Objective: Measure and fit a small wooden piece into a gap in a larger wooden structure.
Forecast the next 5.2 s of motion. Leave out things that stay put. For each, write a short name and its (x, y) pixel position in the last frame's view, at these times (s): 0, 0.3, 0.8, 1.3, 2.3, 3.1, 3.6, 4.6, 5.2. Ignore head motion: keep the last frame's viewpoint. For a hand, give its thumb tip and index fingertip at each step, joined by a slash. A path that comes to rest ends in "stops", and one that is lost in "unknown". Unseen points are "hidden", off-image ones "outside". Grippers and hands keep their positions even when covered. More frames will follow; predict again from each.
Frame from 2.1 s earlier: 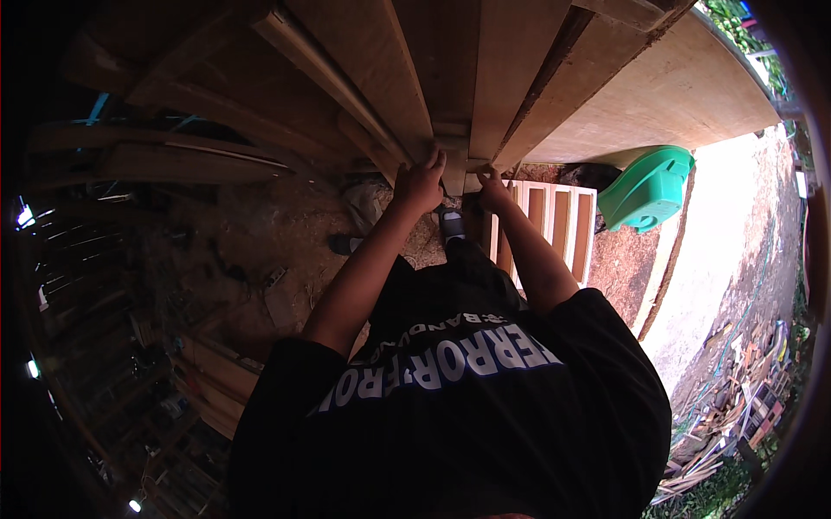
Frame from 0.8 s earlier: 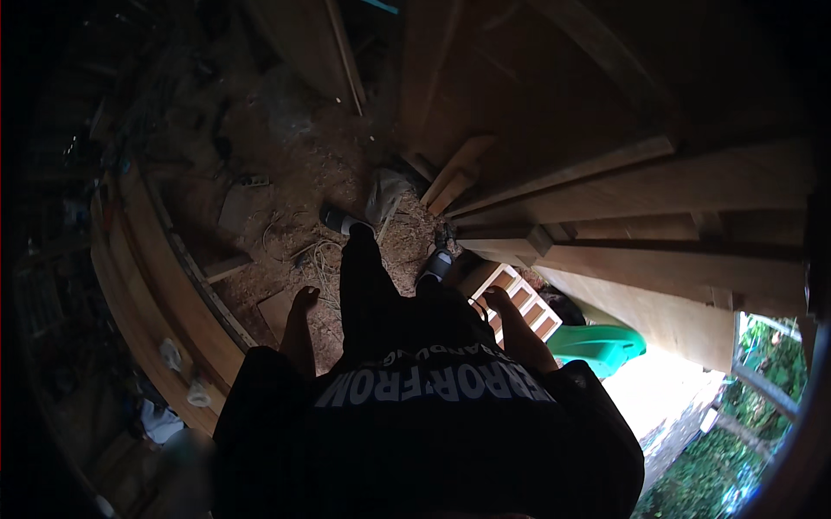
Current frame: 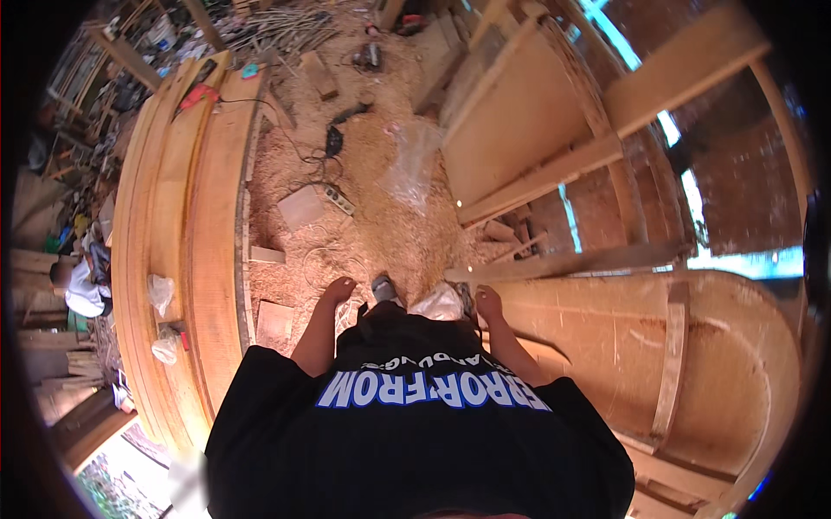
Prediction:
short thick wooden block: (318, 74) (318, 74) (318, 74) (318, 74) (318, 74) (316, 72) (318, 72) (318, 42) (246, 51)
left hand: (357, 283)/(352, 280) (330, 274)/(323, 276) (323, 299)/(322, 313) (307, 166)/(308, 173) (299, 80)/(301, 88) (326, 85)/(327, 89) (324, 90)/(326, 93) (284, 68)/(286, 73) (338, 66)/(333, 74)
right hand: (474, 292)/(477, 287) (465, 251)/(463, 246) (443, 213)/(442, 220) (404, 78)/(404, 79) (373, 37)/(376, 41) (320, 95)/(333, 85) (326, 96)/(333, 78) (308, 26)/(317, 29) (237, 28)/(247, 35)

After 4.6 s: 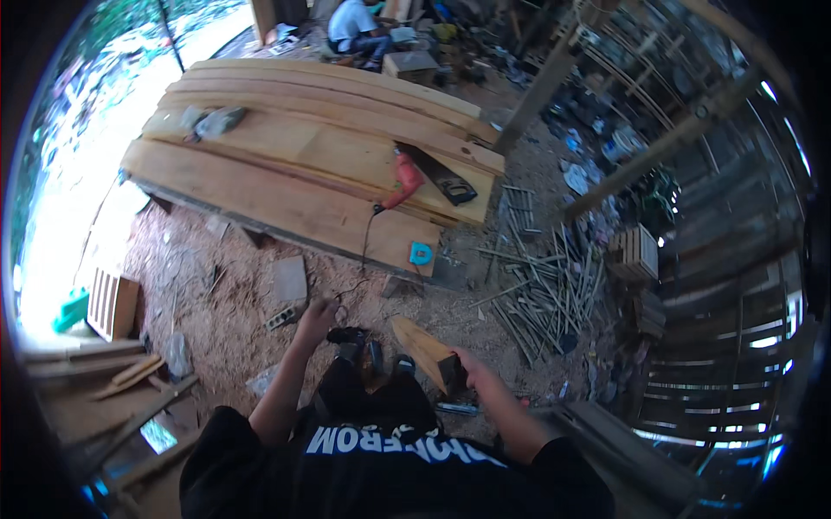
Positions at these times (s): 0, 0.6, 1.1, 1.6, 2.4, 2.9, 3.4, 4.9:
short thick wooden block: (428, 354) (352, 257) (307, 206) (268, 193) (259, 190) (268, 188) (255, 194) (292, 235)
left hand: (333, 307)/(336, 307) (262, 374)/(266, 365) (213, 313)/(221, 305) (209, 301)/(217, 295) (230, 235)/(228, 224) (251, 205)/(238, 179) (247, 214)/(234, 192) (309, 253)/(272, 236)
right hand: (448, 347)/(439, 359) (370, 243)/(367, 259) (296, 183)/(311, 199) (242, 146)/(268, 151) (232, 134)/(258, 147) (262, 124)/(258, 121) (255, 120)/(243, 123) (281, 204)/(288, 206)

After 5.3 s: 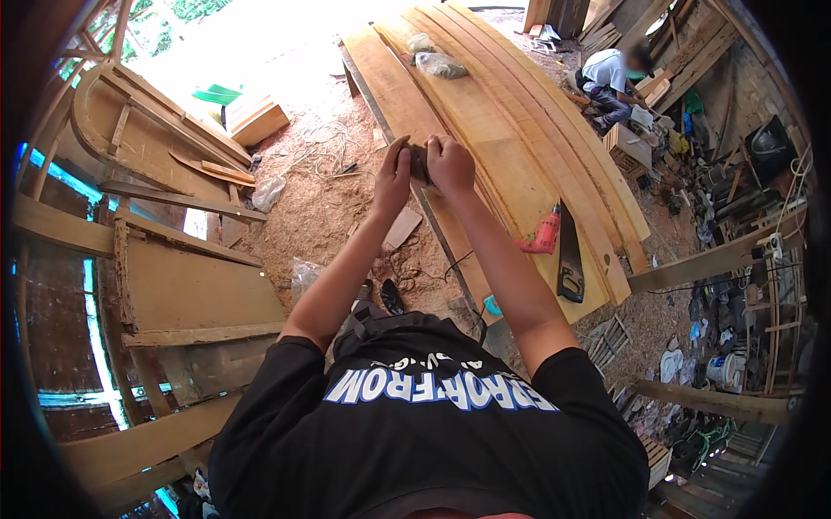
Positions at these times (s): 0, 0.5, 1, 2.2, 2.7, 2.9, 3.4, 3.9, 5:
short thick wooden block: (419, 165) (439, 136) (437, 108) (349, 125) (333, 106) (343, 88) (349, 59) (285, 40) (199, 108)
left hand: (405, 152)/(405, 138) (433, 100)/(431, 95) (425, 86)/(428, 81) (342, 118)/(349, 114) (323, 103)/(331, 100) (334, 82)/(343, 83) (349, 58)/(341, 55) (287, 42)/(279, 44) (204, 103)/(194, 111)
right hand: (433, 137)/(434, 146) (460, 101)/(459, 112) (467, 85)/(463, 95) (364, 101)/(362, 106) (335, 76)/(339, 83) (345, 58)/(351, 63) (355, 30)/(358, 44) (289, 19)/(290, 32) (204, 103)/(199, 105)

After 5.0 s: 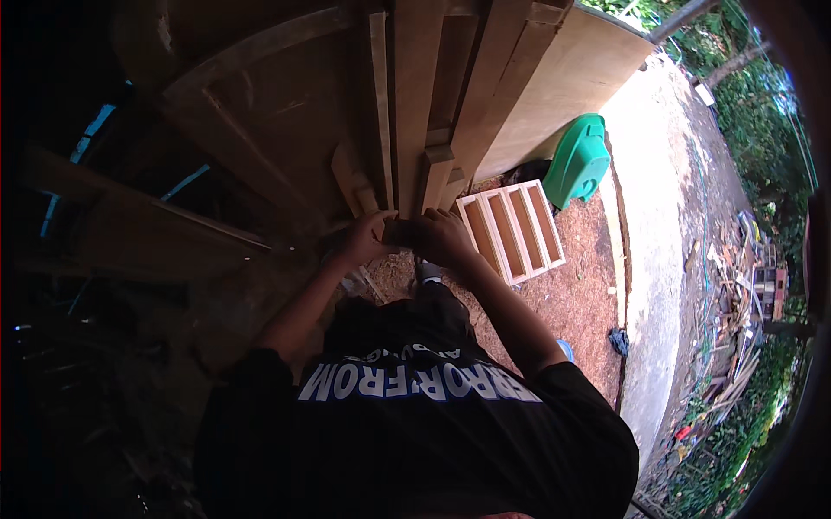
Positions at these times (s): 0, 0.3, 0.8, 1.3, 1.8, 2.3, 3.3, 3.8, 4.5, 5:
short thick wooden block: (401, 234) (404, 231) (422, 246) (414, 234) (410, 235) (414, 234) (412, 230) (408, 217) stops
left hand: (402, 252)/(398, 218) (335, 249)/(333, 243) (326, 344)/(326, 344) (331, 306)/(334, 305) (325, 309)/(328, 309) (329, 308)/(332, 309) (336, 308)/(339, 309) (342, 304)/(345, 304) (347, 283)/(350, 282) (334, 318)/(332, 324)
right hand: (418, 242)/(417, 227) (416, 229)/(407, 213) (425, 239)/(419, 226) (425, 229)/(415, 218) (420, 231)/(407, 219) (428, 227)/(419, 210) (423, 233)/(417, 212) (415, 232)/(410, 206) (442, 212)/(442, 194) (454, 184)/(444, 155)

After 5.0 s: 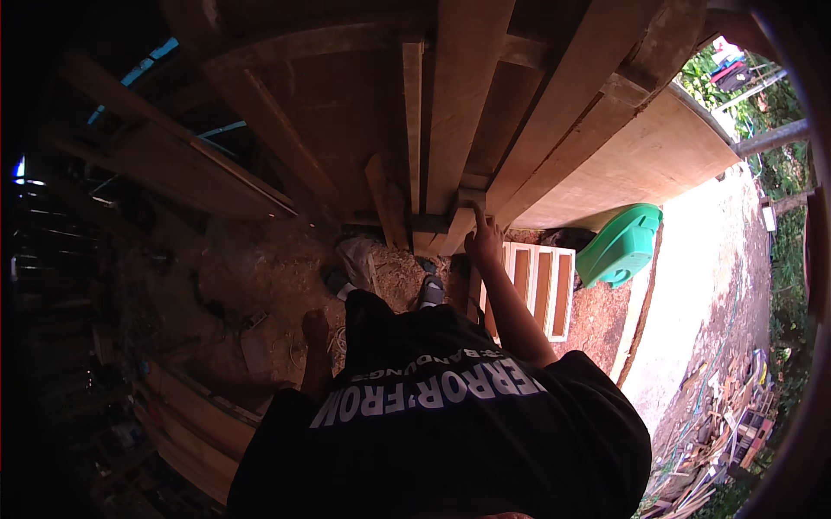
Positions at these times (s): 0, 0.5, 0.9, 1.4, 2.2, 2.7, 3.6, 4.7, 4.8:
long weathered plank with a jagged end: (292, 186) (292, 186) (292, 186) (292, 186) (269, 130) (263, 136) (309, 188) (321, 212) (317, 211)
left hand: (320, 308)/(316, 312) (331, 331)/(323, 334) (329, 312)/(324, 319) (328, 358)/(329, 363) (265, 125)/(268, 124) (261, 133)/(264, 135) (266, 210)/(269, 205) (296, 238)/(295, 222) (296, 237)/(291, 219)
right hand: (477, 232)/(478, 200) (475, 234)/(475, 199) (474, 234)/(475, 199) (452, 229)/(459, 199) (391, 232)/(393, 221) (399, 258)/(403, 249) (285, 186)/(319, 159) (293, 225)/(286, 193) (286, 230)/(281, 207)

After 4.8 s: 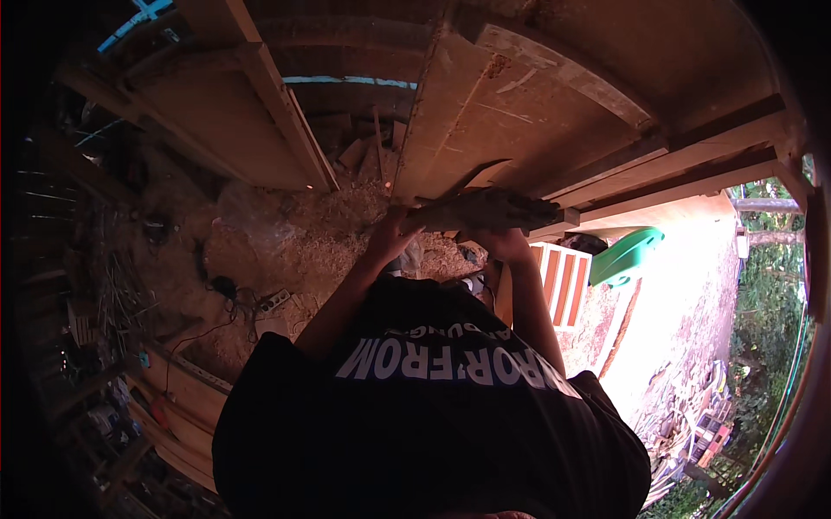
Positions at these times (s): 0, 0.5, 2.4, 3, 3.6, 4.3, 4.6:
long weathered plank with a jagged end: (478, 213) (542, 208) (566, 200) (560, 192) (545, 173) (542, 170) (550, 173)
left hand: (421, 230)/(413, 208) (409, 212)/(406, 200) (425, 221)/(426, 211) (463, 210)/(461, 202) (544, 184)/(533, 175) (546, 171)/(531, 162) (553, 174)/(542, 158)
right hand: (469, 232)/(464, 207) (553, 217)/(561, 197) (587, 195)/(590, 178) (577, 187)/(579, 167) (583, 220)/(588, 203) (586, 242)/(582, 234) (583, 238)/(580, 230)

